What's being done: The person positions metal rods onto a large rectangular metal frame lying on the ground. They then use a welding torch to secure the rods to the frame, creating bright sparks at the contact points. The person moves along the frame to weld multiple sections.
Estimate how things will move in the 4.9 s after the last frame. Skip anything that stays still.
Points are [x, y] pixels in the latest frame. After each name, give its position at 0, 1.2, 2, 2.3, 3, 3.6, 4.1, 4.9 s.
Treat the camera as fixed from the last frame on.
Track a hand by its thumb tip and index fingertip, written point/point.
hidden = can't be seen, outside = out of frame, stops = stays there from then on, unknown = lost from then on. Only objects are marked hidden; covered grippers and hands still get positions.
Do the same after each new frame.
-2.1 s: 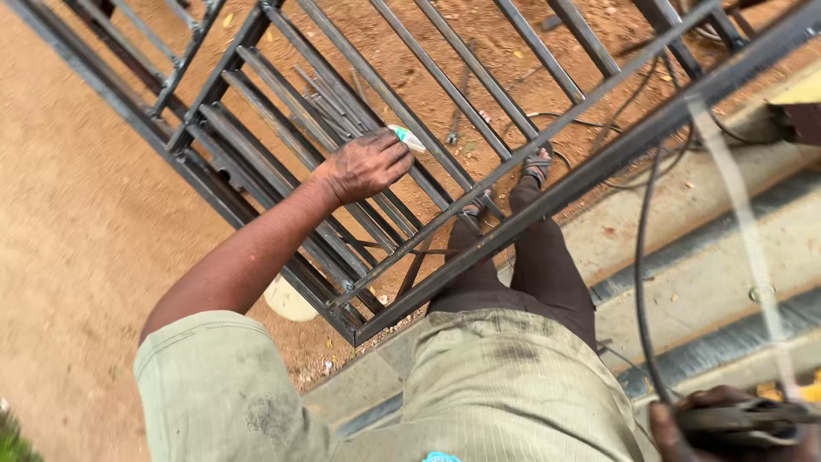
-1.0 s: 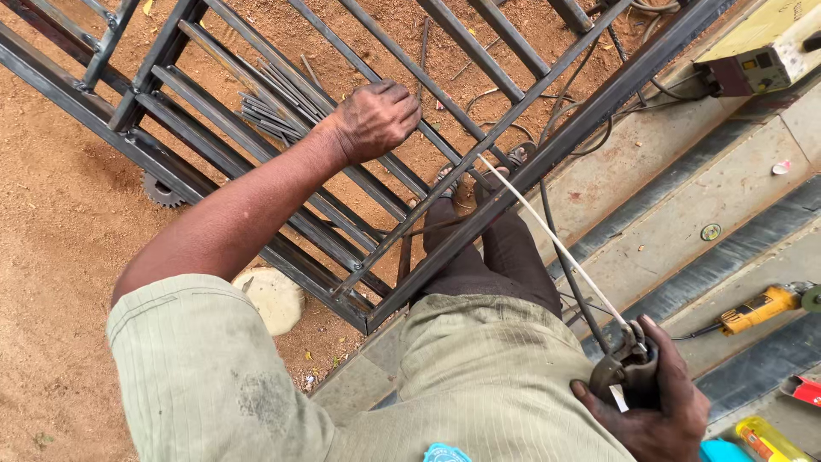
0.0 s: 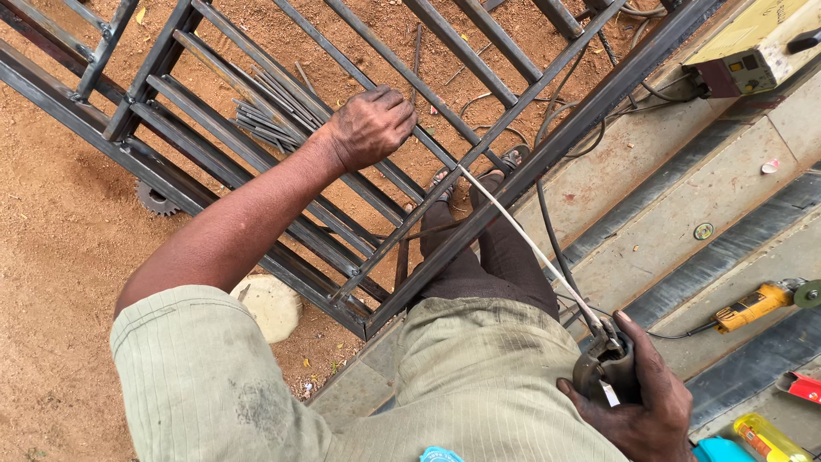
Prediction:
welding electrode holder with rod: [605, 362] [619, 363] [602, 362] [600, 365] [596, 369] [597, 367] [615, 372] [634, 365]
left hand: [407, 123]/[409, 113] [407, 143]/[415, 130] [408, 142]/[415, 129] [408, 141]/[416, 127] [416, 150]/[427, 134] [414, 146]/[418, 135] [410, 137]/[415, 128] [349, 102]/[357, 93]
right hand: [561, 386]/[625, 315] [571, 382]/[637, 313] [561, 382]/[620, 314] [558, 381]/[617, 314] [551, 386]/[612, 318] [554, 384]/[612, 317] [563, 380]/[636, 324] [579, 380]/[654, 331]

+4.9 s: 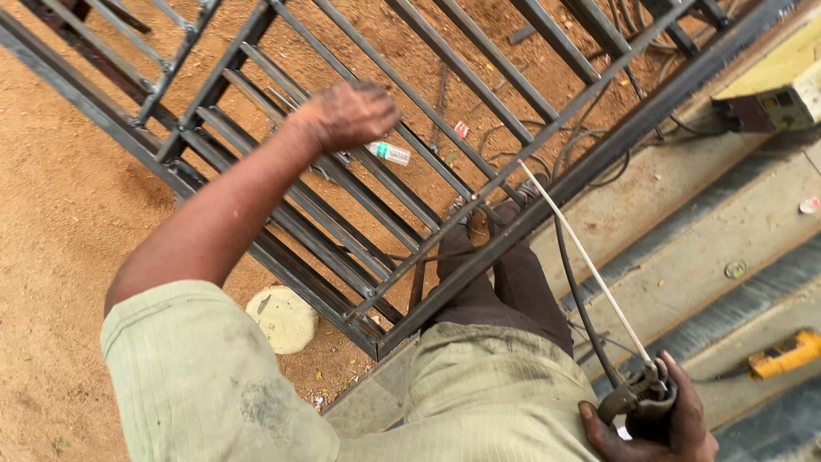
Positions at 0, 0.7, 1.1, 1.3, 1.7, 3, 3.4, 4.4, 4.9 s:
welding electrode holder with rod: [644, 397] [628, 384] [629, 382] [623, 383] [615, 382] [602, 386] [598, 386] stops
left hand: [376, 120]/[384, 113] [351, 118]/[351, 102] [413, 139]/[414, 131] [420, 139]/[418, 135] [426, 145]/[418, 139] stops
right hand: [587, 408]/[666, 363] [570, 393]/[644, 344] [572, 392]/[647, 343] [569, 393]/[644, 343] [562, 393]/[633, 343] [555, 398]/[619, 341] [552, 398]/[616, 341] stops

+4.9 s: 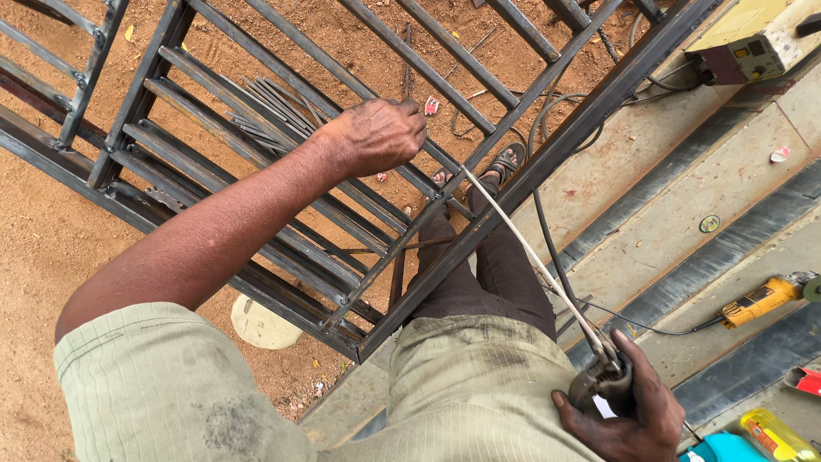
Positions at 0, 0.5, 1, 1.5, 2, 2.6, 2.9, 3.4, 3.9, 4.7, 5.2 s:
welding electrode holder with rod: [602, 379] [607, 383] [604, 382] [604, 381] [602, 381] [611, 381] [635, 387] [638, 374] [662, 374] outside outside
left hand: [408, 142]/[393, 135] [413, 149]/[412, 148] [411, 140]/[400, 134] [412, 140]/[401, 134] [418, 145]/[414, 129] [422, 138]/[429, 130] [418, 134]/[415, 134] [413, 136]/[405, 132] [394, 123]/[396, 115] [367, 151]/[362, 154] [299, 166]/[297, 172]
right hand: [556, 392]/[620, 332] [562, 395]/[625, 337] [557, 392]/[621, 334] [558, 392]/[621, 332] [557, 393]/[620, 333] [563, 394]/[626, 334] [576, 388]/[652, 340] [583, 383]/[656, 328] [603, 388]/[678, 335] [758, 324]/[820, 300] outside

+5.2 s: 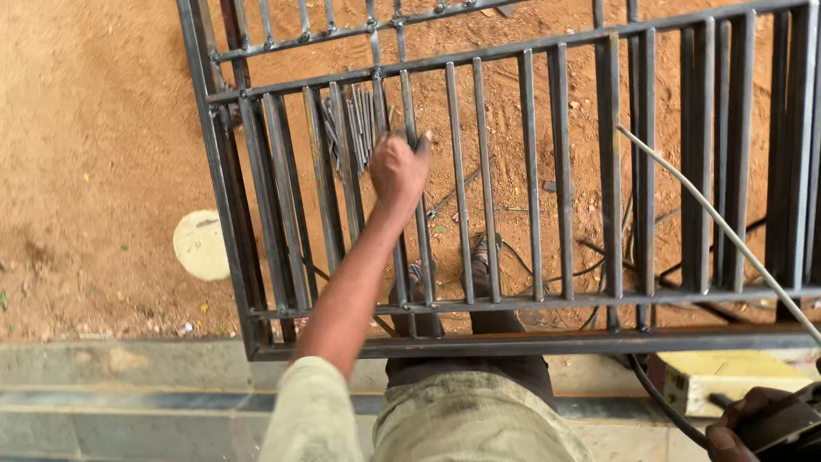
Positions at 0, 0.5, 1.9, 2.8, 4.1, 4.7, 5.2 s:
welding electrode holder with rod: [785, 426] outside [533, 205] [528, 205] [639, 224] [709, 269] [716, 305]
left hand: [420, 135]/[409, 135] [407, 132]/[403, 140] [429, 124]/[415, 134] [417, 123]/[412, 136] [427, 141]/[413, 139] [440, 242]/[434, 244] [438, 256]/[434, 262]
right hand: [713, 425]/[743, 427] [754, 381]/[778, 382] [497, 240]/[537, 155] [494, 238]/[532, 157] [578, 250]/[657, 187] [638, 286]/[725, 247] [647, 311]/[741, 271]

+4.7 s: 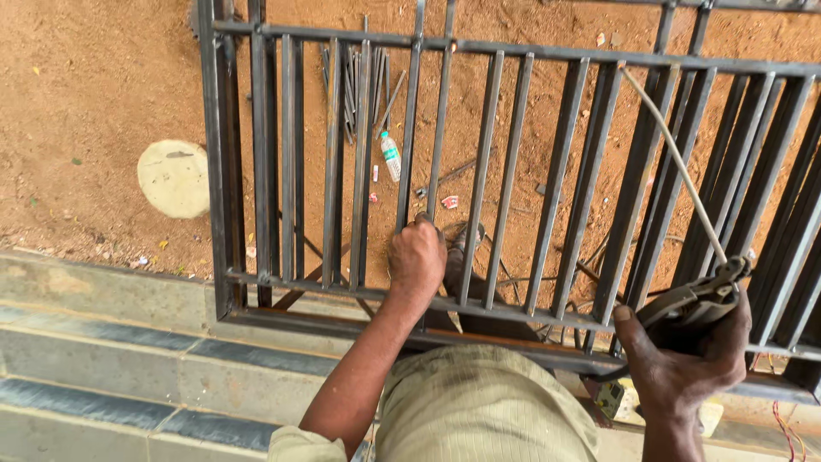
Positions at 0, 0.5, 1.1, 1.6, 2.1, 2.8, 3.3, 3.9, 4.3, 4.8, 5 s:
welding electrode holder with rod: [693, 308] [690, 340] [688, 353] [689, 393] outside outside outside outside outside [810, 264] [799, 263]
left hand: [435, 235]/[428, 236] [430, 249]/[424, 254] [438, 142]/[420, 97] [437, 113]/[429, 109] [429, 141]/[428, 149] [409, 185]/[402, 189] [629, 111]/[601, 129] [619, 106]/[602, 116] [624, 103]/[602, 116] stops
right hand: [627, 313]/[709, 290] [629, 336]/[717, 314] [629, 346]/[707, 337] [628, 379]/[714, 378] outside outside outside outside [795, 288]/outside [741, 280]/outside [733, 279]/outside

